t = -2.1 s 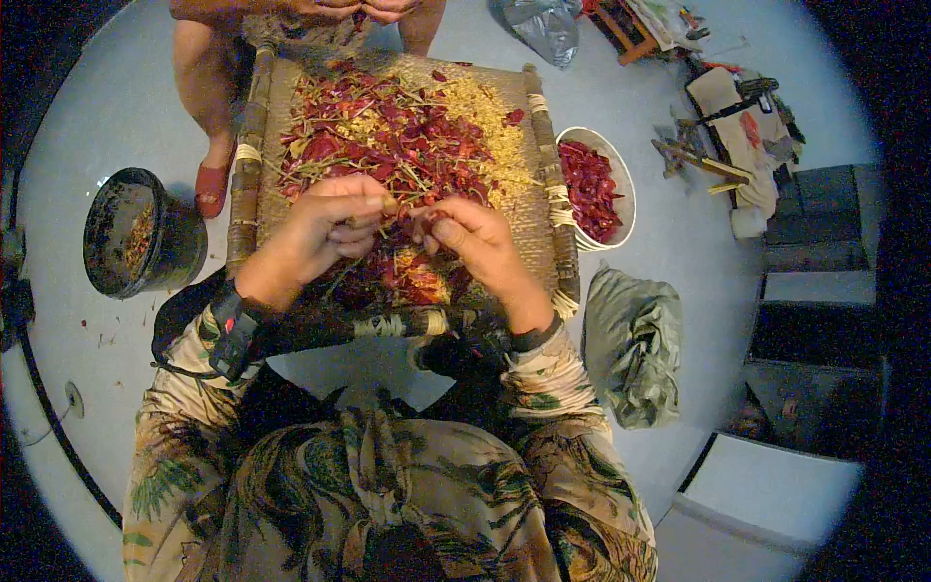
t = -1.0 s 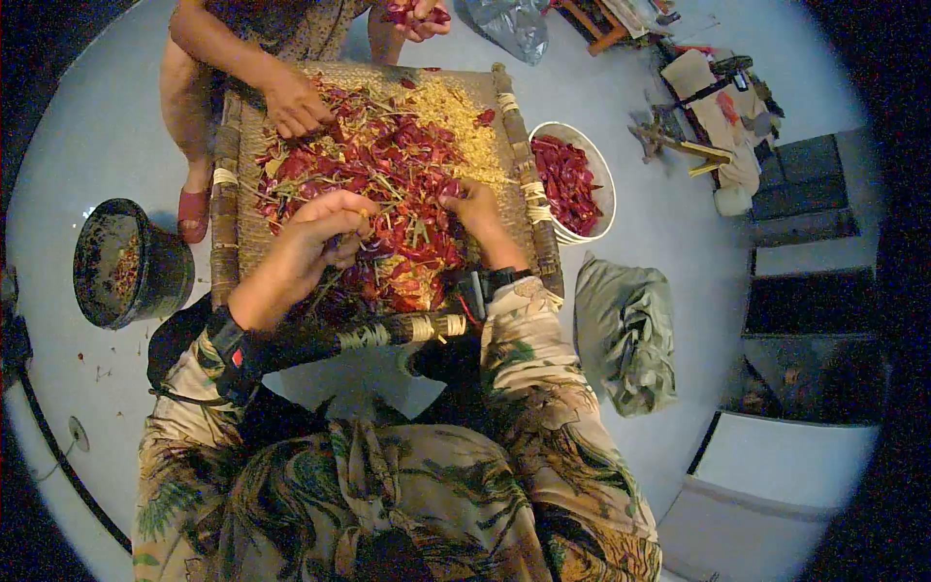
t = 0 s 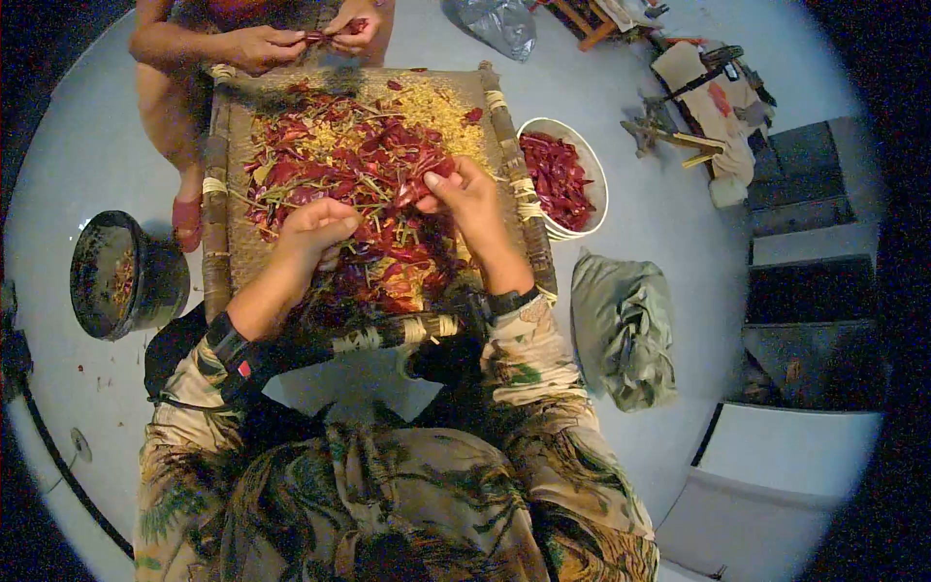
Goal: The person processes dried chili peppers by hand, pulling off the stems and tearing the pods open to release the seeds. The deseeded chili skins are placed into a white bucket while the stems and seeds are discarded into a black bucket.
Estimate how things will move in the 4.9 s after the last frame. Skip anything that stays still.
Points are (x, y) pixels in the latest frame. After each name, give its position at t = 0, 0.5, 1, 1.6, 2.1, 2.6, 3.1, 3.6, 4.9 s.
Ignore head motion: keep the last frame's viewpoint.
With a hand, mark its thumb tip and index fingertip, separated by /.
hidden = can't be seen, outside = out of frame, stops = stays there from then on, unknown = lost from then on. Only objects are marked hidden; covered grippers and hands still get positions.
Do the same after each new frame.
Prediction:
dried red chili pepper: hidden hidden (446, 222) (406, 214) (387, 211) (377, 226) (370, 225) (354, 228) (361, 230)
left hand: (354, 221)/(354, 219) (349, 220)/(350, 221) (351, 222)/(353, 222) (373, 229)/(370, 230) (351, 220)/(344, 221) (354, 231)/(356, 223) (352, 224)/(350, 220) (342, 213)/(338, 212) (348, 228)/(341, 227)
right hand: (429, 172)/(429, 166) (584, 173)/(571, 165) (438, 230)/(453, 221) (417, 189)/(420, 197) (401, 198)/(416, 172) (363, 246)/(359, 214) (361, 238)/(360, 231) (352, 243)/(357, 236) (375, 237)/(376, 234)

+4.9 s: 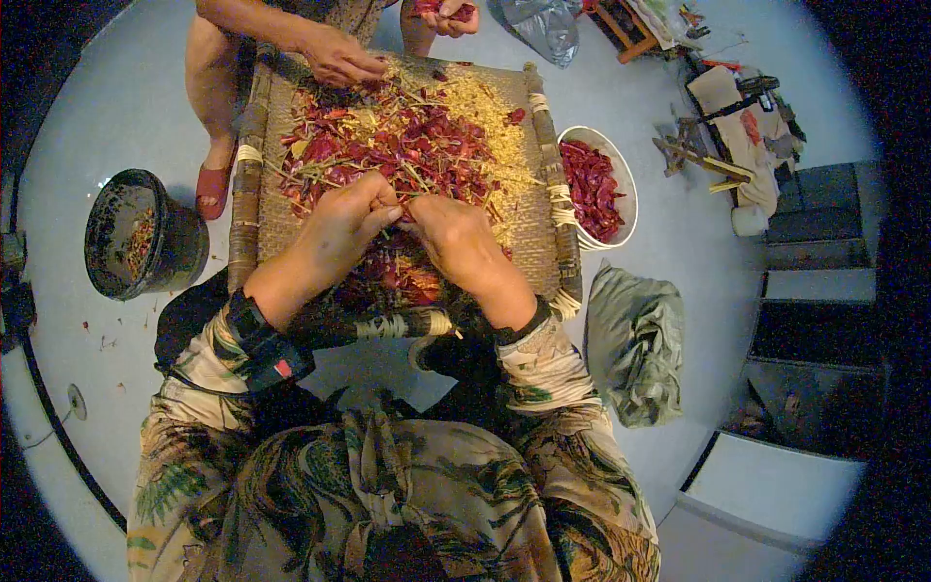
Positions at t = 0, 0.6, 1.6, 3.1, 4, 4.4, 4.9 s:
dried red chili pepper: (406, 215) (409, 206) (406, 207) (410, 205) (428, 193) (421, 199) (439, 185)
left hand: (394, 212)/(387, 210) (395, 202)/(385, 203) (385, 205)/(375, 208) (381, 194)/(384, 210) (112, 207)/(123, 211) (86, 247)/(102, 246) (120, 190)/(125, 189)
right hand: (419, 224)/(420, 221) (403, 216)/(406, 218) (401, 220)/(403, 216) (406, 203)/(402, 210) (414, 197)/(408, 197) (407, 197)/(402, 190) (427, 193)/(425, 177)

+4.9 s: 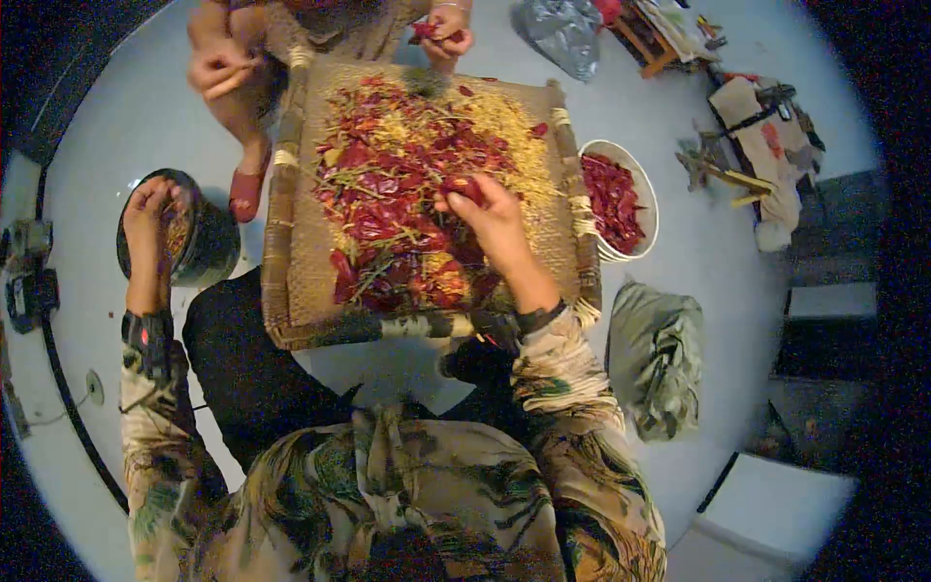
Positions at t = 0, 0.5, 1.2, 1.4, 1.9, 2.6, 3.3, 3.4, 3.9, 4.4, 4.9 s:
dried red chili pepper: (463, 191) (554, 182) hidden hidden hidden hidden hidden hidden hidden hidden hidden
dried red chili pepper: hidden hidden (490, 218) (499, 207) (461, 203) (451, 213) (444, 215) (443, 215) (436, 219) (426, 228) (442, 218)
left hand: (161, 182)/(165, 182) (387, 165)/(391, 177) (406, 203)/(404, 207) (410, 205)/(407, 208) (439, 229)/(433, 215) (430, 219)/(426, 216) (425, 218)/(425, 207) (423, 219)/(421, 209) (418, 212)/(418, 209) (408, 213)/(406, 216) (362, 169)/(367, 170)
right hand: (452, 198)/(450, 184) (557, 163)/(549, 163) (484, 232)/(498, 218) (492, 222)/(497, 215) (469, 214)/(463, 201) (455, 202)/(447, 193) (440, 227)/(438, 224) (438, 227)/(435, 224) (435, 237)/(433, 226) (436, 246)/(431, 232) (449, 230)/(447, 220)

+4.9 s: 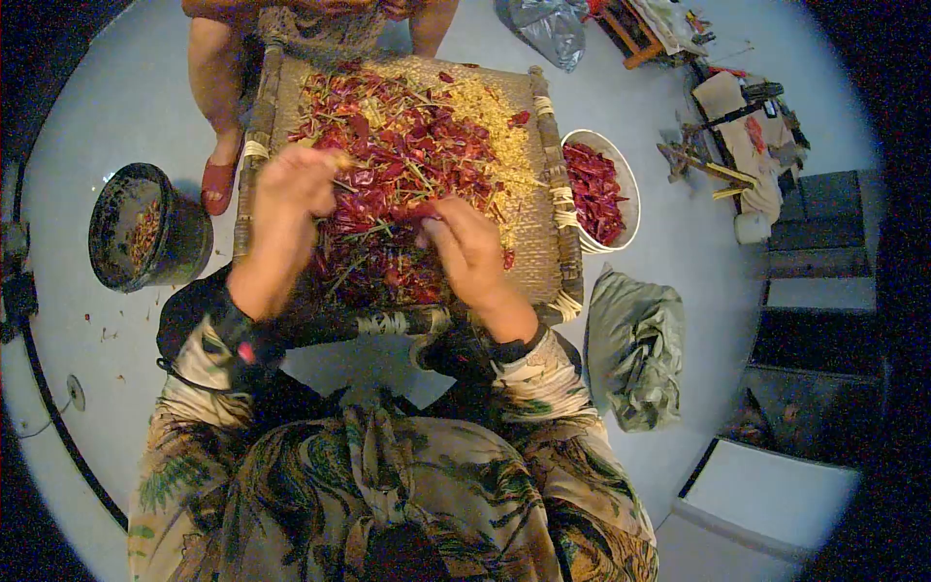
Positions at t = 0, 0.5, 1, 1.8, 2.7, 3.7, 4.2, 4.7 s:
dried red chili pepper: (420, 214) (470, 179) (492, 169) hidden hidden hidden hidden hidden
dried red chili pepper: hidden hidden hidden hidden hidden (447, 185) (474, 169) (440, 178)
bunch of chili stems: (342, 162) (357, 176) (366, 187) (369, 194) (373, 203) hidden hidden hidden
left hand: (335, 162)/(340, 163) (341, 164)/(341, 163) (352, 171)/(366, 164) (361, 179)/(371, 177) (366, 189)/(376, 186) (380, 194)/(384, 194) (380, 199)/(387, 196) (393, 191)/(394, 176)
right hand: (428, 226)/(426, 215) (463, 190)/(456, 170) (537, 167)/(486, 153) (583, 170)/(566, 163) (465, 196)/(465, 199) (443, 198)/(449, 181) (464, 179)/(469, 157) (445, 195)/(435, 171)

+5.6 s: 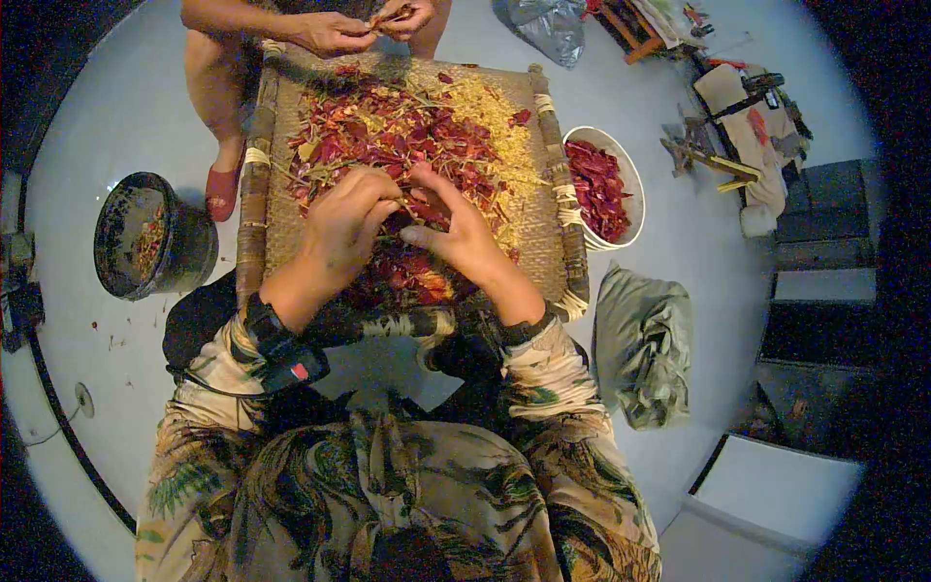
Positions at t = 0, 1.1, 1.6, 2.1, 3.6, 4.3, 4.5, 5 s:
dried red chili pepper: (420, 207) (442, 199) (462, 187) hidden hidden hidden hidden hidden
dried red chili pepper: hidden hidden hidden (475, 283) (440, 185) (427, 219) (425, 220) (415, 228)
bunch of chili stems: hidden (350, 162) (356, 177) (356, 186) hidden (394, 211) (393, 212) hidden
left hand: (392, 204)/(391, 195) (336, 157)/(333, 161) (344, 167)/(350, 162) (348, 176)/(356, 166) (419, 223)/(412, 222) (410, 217)/(405, 212) stops
right hand: (406, 225)/(413, 176) (437, 208)/(428, 194) (453, 193)/(455, 181) (607, 174)/(586, 166) (443, 205)/(436, 200) (418, 234)/(422, 218) (419, 234)/(421, 225) (408, 233)/(398, 241)

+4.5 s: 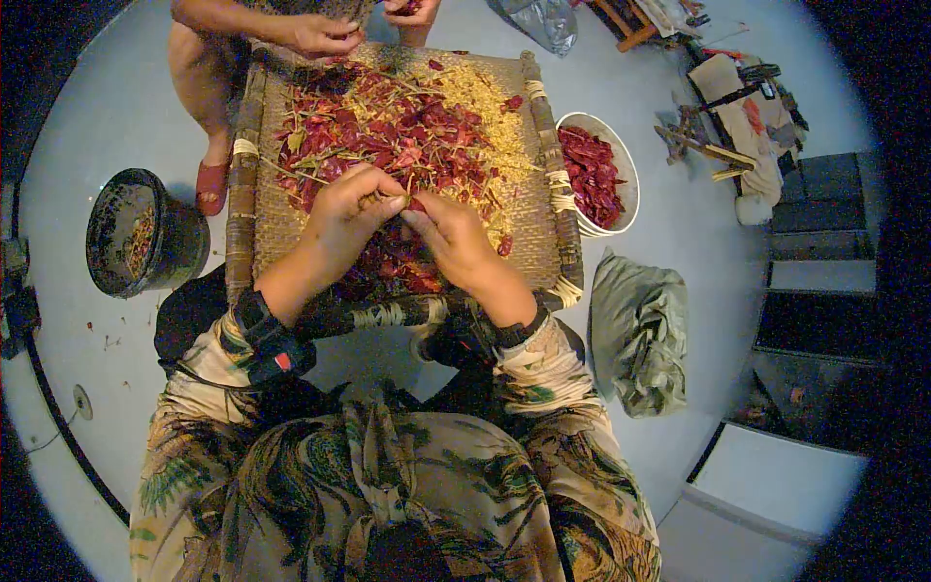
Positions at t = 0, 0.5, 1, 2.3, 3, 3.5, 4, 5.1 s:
dried red chili pepper: (415, 205) (403, 213) (394, 221) (491, 178) hidden hidden hidden hidden
dried red chili pepper: hidden hidden hidden (466, 270) (466, 270) (459, 228) (418, 203) (398, 218)
bunch of chili stems: (381, 198) hidden hidden (365, 189) (355, 196) (360, 203) hidden hidden
left hand: (399, 202)/(395, 197) (392, 197)/(387, 198) (388, 193)/(383, 206) (369, 184)/(382, 171) (366, 172)/(369, 179) (371, 181)/(375, 183) (384, 185)/(386, 187) (392, 192)/(387, 197)
right hand: (409, 219)/(411, 210) (397, 219)/(387, 227) (397, 233)/(399, 249) (495, 163)/(481, 163) (484, 253)/(486, 245) (460, 234)/(458, 222) (423, 211)/(433, 206) (404, 216)/(391, 226)

